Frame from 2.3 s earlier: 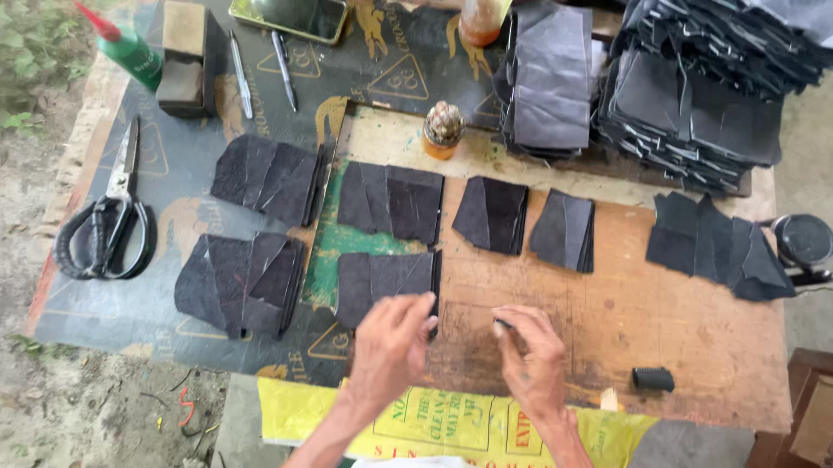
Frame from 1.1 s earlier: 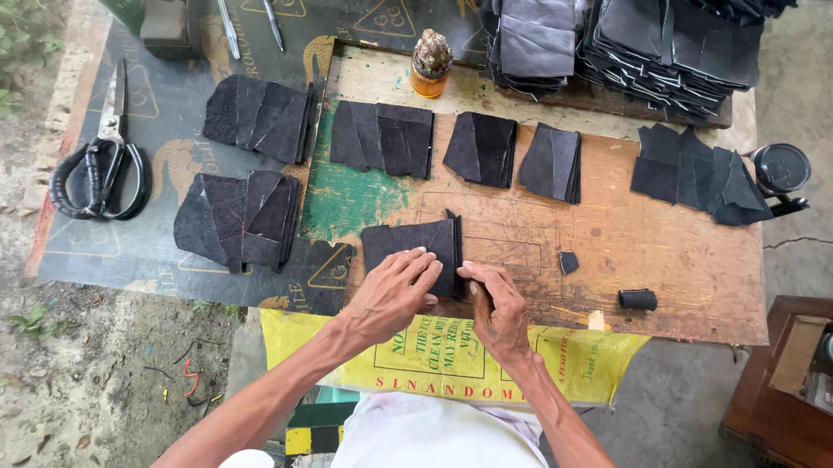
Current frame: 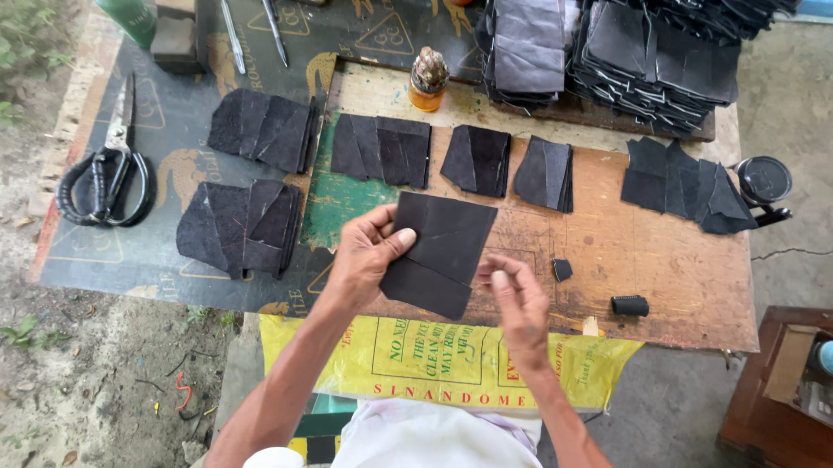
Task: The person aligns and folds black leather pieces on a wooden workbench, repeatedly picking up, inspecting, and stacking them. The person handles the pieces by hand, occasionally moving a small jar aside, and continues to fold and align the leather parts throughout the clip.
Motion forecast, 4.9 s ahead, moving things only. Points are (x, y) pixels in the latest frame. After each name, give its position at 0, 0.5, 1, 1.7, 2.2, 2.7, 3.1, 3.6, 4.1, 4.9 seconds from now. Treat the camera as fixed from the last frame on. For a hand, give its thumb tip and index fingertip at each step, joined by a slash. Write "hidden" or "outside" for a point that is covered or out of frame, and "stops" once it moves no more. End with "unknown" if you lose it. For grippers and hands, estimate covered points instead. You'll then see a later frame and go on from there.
black leather patchwork panel: (439, 254) (510, 266) (543, 282) (502, 266) (500, 265) (531, 283) (532, 279) (551, 287) (546, 291) (558, 285)
triangular black leather piece: hidden hidden hidden (442, 262) (385, 248) (457, 321) (463, 327) (472, 303) (468, 291) (464, 248)
left hand: (415, 233)/(420, 208) (486, 284)/(480, 265) (447, 300)/(450, 275) (441, 271)/(440, 267) (347, 209)/(349, 216) (473, 281)/(471, 288) (479, 284)/(474, 290) (471, 280)/(452, 255) (473, 281)/(474, 252) (450, 264)/(436, 255)
right hand: (497, 275)/(489, 258) (537, 301)/(526, 271) (544, 302)/(541, 283) (510, 281)/(495, 259) (499, 294)/(499, 266) (538, 310)/(542, 278) (515, 303)/(515, 284) (529, 310)/(527, 292) (527, 315)/(516, 302) (538, 308)/(529, 298)

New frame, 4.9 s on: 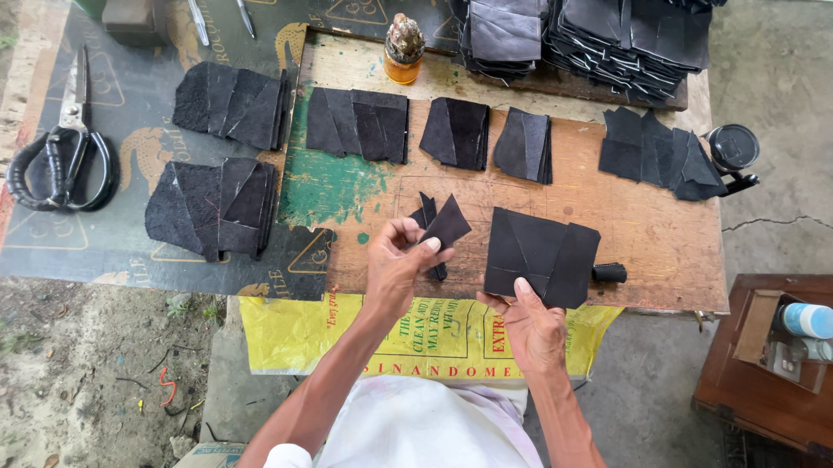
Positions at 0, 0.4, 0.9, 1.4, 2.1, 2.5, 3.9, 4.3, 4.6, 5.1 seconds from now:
triangular black leather piece: (446, 225) (456, 240) (475, 235) stops
left hand: (433, 242)/(419, 234) (452, 260)/(456, 233) (472, 276)/(468, 216) (473, 276)/(470, 214) (473, 274)/(465, 208) stops

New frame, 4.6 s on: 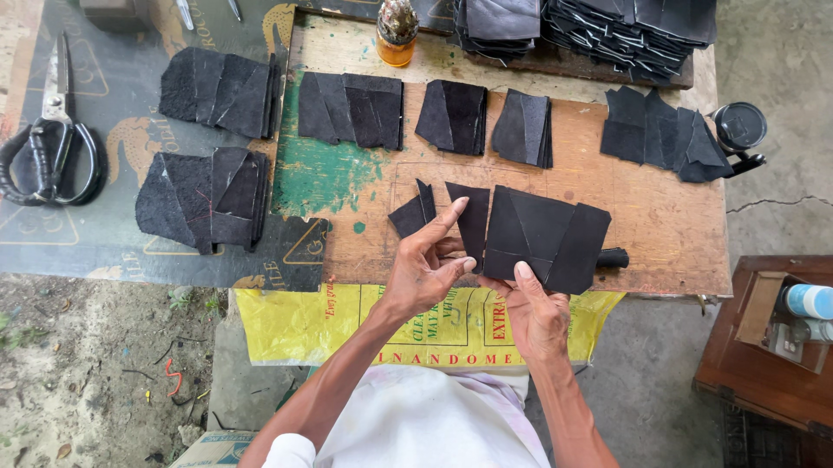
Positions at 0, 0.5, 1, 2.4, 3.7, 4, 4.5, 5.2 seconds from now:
black leather patchwork panel: (545, 239) (544, 240) (544, 240) (543, 239) (545, 246) (550, 245) (545, 247) (483, 240)
triangular black leather piece: (471, 217) (470, 218) (469, 219) (469, 220) (467, 220) (469, 219) (466, 220) (445, 220)
left hand: (471, 264)/(462, 198) (471, 265)/(462, 200) (470, 264)/(460, 200) (470, 268)/(460, 198) (471, 269)/(456, 198) (474, 260)/(454, 197) (472, 262)/(454, 199) (453, 259)/(433, 197)
right hand: (523, 266)/(517, 246) (522, 266)/(514, 249) (519, 266)/(515, 246) (504, 274)/(513, 249) (490, 274)/(504, 257) (495, 274)/(514, 253) (490, 278)/(507, 258) (487, 283)/(490, 254)

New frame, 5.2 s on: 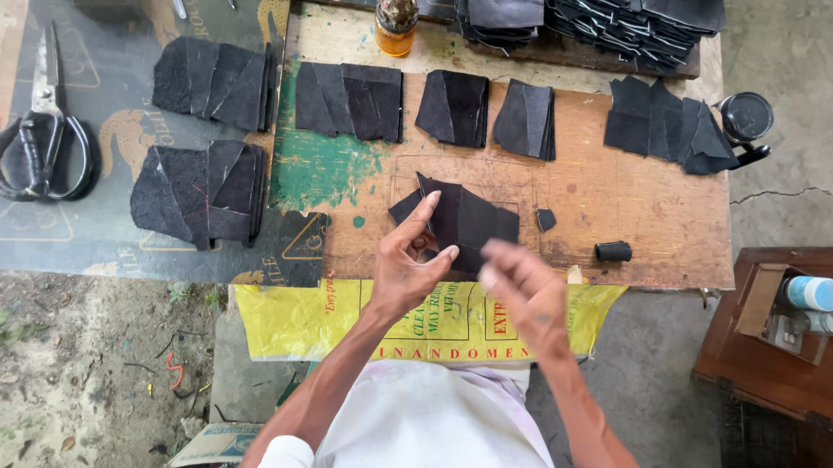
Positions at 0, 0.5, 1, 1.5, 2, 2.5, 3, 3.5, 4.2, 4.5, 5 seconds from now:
black leather patchwork panel: (484, 234) (492, 245) (495, 246) (493, 250) (495, 250) (490, 253) (490, 254) (487, 257) (481, 259) stops
left hand: (454, 254)/(433, 191) (446, 254)/(438, 196) (446, 255)/(444, 200) (448, 254)/(442, 200) (453, 256)/(445, 204) (450, 258)/(454, 214) (448, 251)/(446, 212) stops
right hand: (488, 277)/(491, 248) (483, 244)/(482, 212) (484, 247)/(480, 208) (483, 249)/(484, 216) (481, 250)/(476, 212) (481, 252)/(477, 215) (479, 253)/(476, 219) (478, 254)/(475, 224) (472, 253)/(472, 225) (470, 250)/(470, 226) (467, 249)/(466, 223)

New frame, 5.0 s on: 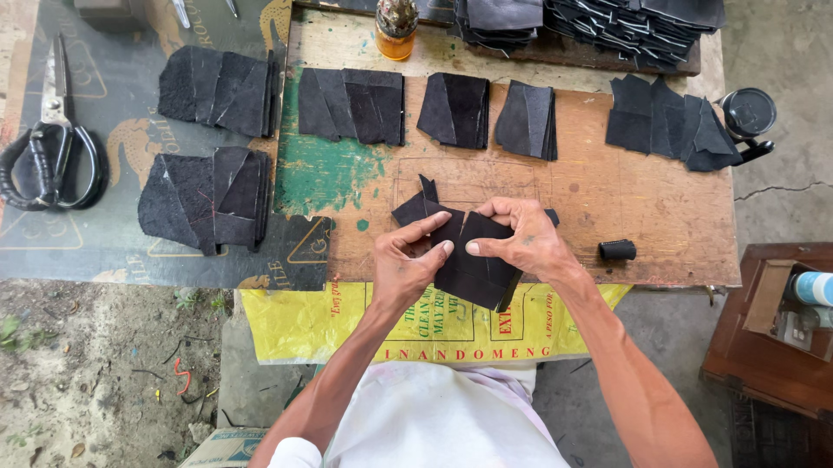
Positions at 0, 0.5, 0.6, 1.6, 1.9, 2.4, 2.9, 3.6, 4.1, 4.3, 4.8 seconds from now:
left hand: (450, 247)/(446, 213) (449, 244)/(443, 213) (449, 243)/(443, 212) (450, 236)/(442, 209) (446, 232)/(436, 210) (446, 230)/(436, 211) (449, 227)/(437, 209) stops
right hand: (471, 250)/(469, 224) (472, 245)/(470, 219) (471, 245)/(471, 219) (468, 239)/(469, 215) (468, 238)/(469, 216) (468, 237)/(469, 217) (469, 234)/(469, 216) (468, 232)/(470, 210) (466, 234)/(469, 211) (466, 233)/(468, 209) (469, 233)/(474, 199)

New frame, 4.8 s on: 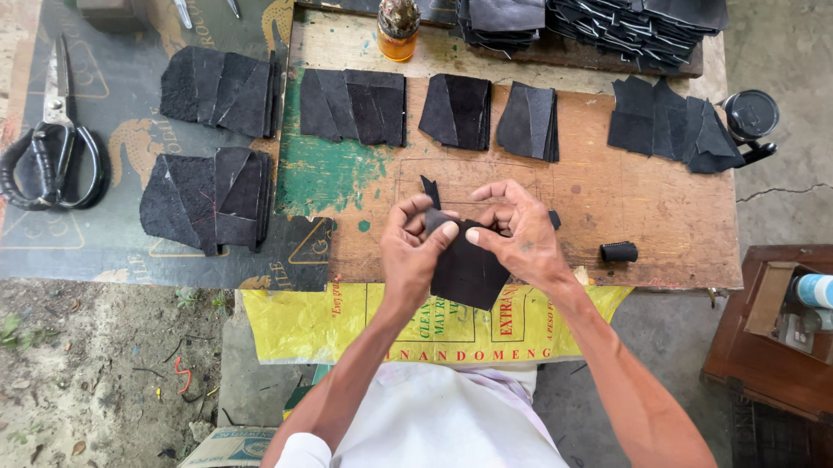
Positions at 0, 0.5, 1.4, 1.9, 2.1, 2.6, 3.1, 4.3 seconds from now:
black leather patchwork panel: (467, 264) (465, 262) (474, 225) (480, 223) (467, 214) (462, 216) (439, 200) (450, 211)
triangular black leather piece: (440, 227) (436, 226) (431, 189) (447, 195) (422, 176) (412, 184) (402, 180) (413, 194)
rectangular black leather strip: hidden hidden (508, 248) (505, 239) (502, 241) (496, 240) (509, 243) (520, 226)
left hand: (452, 225)/(434, 207) (452, 231)/(439, 209) (459, 237)/(445, 207) (466, 246)/(465, 226) (468, 239)/(463, 228) (465, 239)/(458, 230) (456, 236)/(455, 220) (477, 261)/(470, 219)
right hand: (470, 234)/(475, 200) (465, 234)/(471, 202) (526, 251)/(547, 224) (505, 251)/(519, 226) (499, 254)/(513, 229) (495, 252)/(511, 214) (506, 255)/(524, 208) (514, 244)/(527, 201)

